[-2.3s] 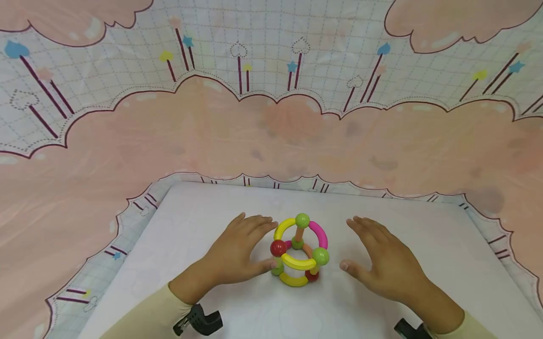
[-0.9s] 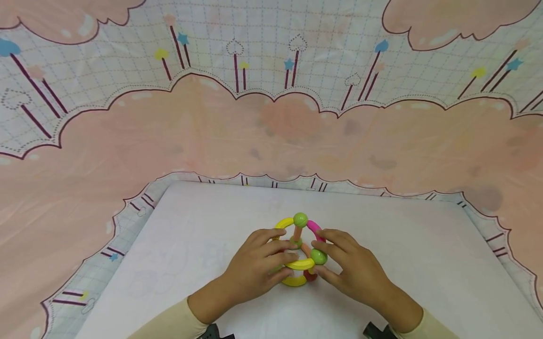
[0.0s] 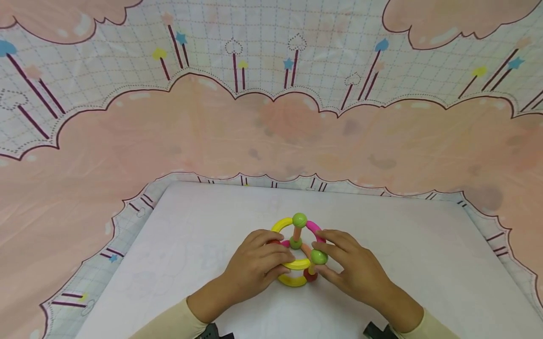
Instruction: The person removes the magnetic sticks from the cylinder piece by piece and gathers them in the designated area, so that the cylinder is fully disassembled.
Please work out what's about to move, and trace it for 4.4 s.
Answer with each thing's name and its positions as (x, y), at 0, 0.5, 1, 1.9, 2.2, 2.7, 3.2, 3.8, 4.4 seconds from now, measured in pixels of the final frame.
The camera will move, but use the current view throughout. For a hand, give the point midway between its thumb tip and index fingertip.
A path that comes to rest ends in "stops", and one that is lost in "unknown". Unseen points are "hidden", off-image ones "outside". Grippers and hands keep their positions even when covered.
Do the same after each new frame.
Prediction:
yellow curved magnetic stick: (298, 265) (296, 265) (289, 267) (286, 262) (287, 265) stops
left hand: (288, 266) (285, 265) (283, 262) (270, 248) (270, 250) (271, 250) (263, 253) (267, 260) (269, 263)
right hand: (307, 260) (306, 258) (307, 258) (284, 282) (280, 273) (278, 271) (303, 290) (301, 283) (299, 279)

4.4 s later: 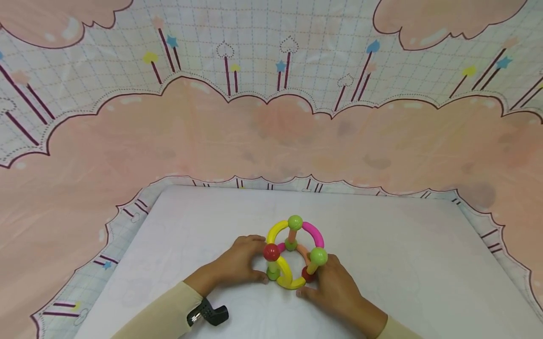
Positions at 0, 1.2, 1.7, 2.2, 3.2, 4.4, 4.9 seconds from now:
yellow curved magnetic stick: (285, 269) (287, 269) (294, 267) (302, 262) (302, 263) (300, 268) (294, 269)
red magnetic ball: (271, 252) (272, 255) (278, 258) (284, 256) stops
left hand: (266, 266) (267, 266) (268, 267) (270, 267) (283, 262) stops
right hand: (296, 281) (299, 283) (301, 272) (301, 262) (303, 265) (295, 275) (289, 283)

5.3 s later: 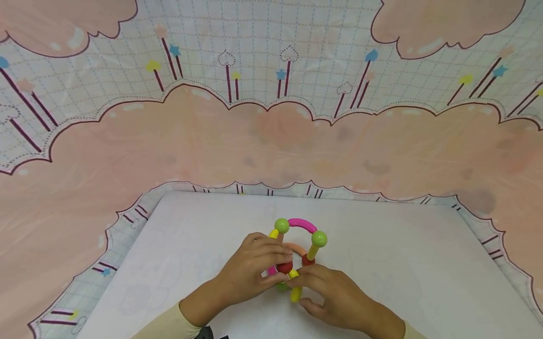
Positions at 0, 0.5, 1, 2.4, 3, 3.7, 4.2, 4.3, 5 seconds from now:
yellow curved magnetic stick: (296, 291) (298, 292) (296, 294) (329, 281) (360, 269) (384, 261) (397, 256) (398, 257) (402, 264)
right hand: (288, 296) (287, 295) (285, 298) (315, 283) (347, 271) (371, 261) (383, 257) (384, 258) (389, 266)

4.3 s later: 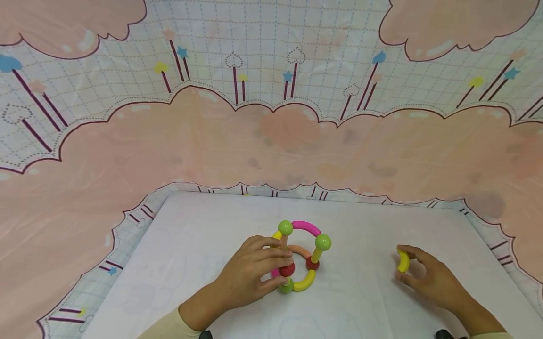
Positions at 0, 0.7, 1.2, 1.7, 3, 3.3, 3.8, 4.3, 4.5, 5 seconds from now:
yellow curved magnetic stick: (404, 262) (409, 268) (410, 271) (404, 270) stops
red magnetic ball: (287, 269) (287, 269) (286, 269) (286, 270) (286, 267) (286, 267) (286, 266) (294, 268) (296, 269) (302, 271)
yellow curved magnetic stick: (277, 235) (277, 235) (277, 235) (277, 235) (277, 235) (277, 235) (275, 245) (279, 250) (279, 251) (283, 255)
right hand: (389, 261) (394, 270) (397, 274) (395, 276) (323, 275) (309, 274) (303, 275) (302, 273) stops

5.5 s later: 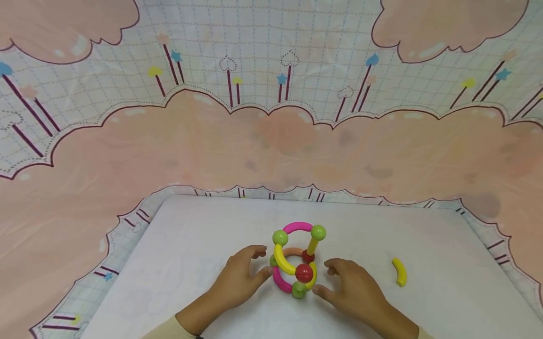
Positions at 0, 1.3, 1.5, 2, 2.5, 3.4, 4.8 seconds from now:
left hand: (265, 260) (285, 266) (285, 265) (285, 263) (282, 269) (270, 265) (296, 284)
right hand: (312, 279) (295, 276) (294, 275) stops

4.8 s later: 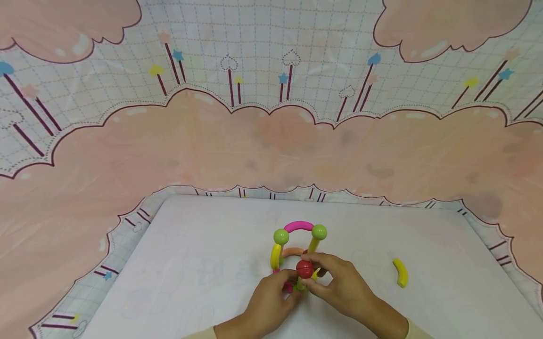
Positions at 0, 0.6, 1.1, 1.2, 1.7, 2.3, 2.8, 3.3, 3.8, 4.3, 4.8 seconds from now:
red magnetic ball: (305, 269) (305, 269) (305, 265) (306, 263) (325, 249) (344, 227) (338, 218) stops
right hand: (296, 271) (296, 270) (297, 268) (298, 266) (317, 252) (337, 228) (332, 219) stops

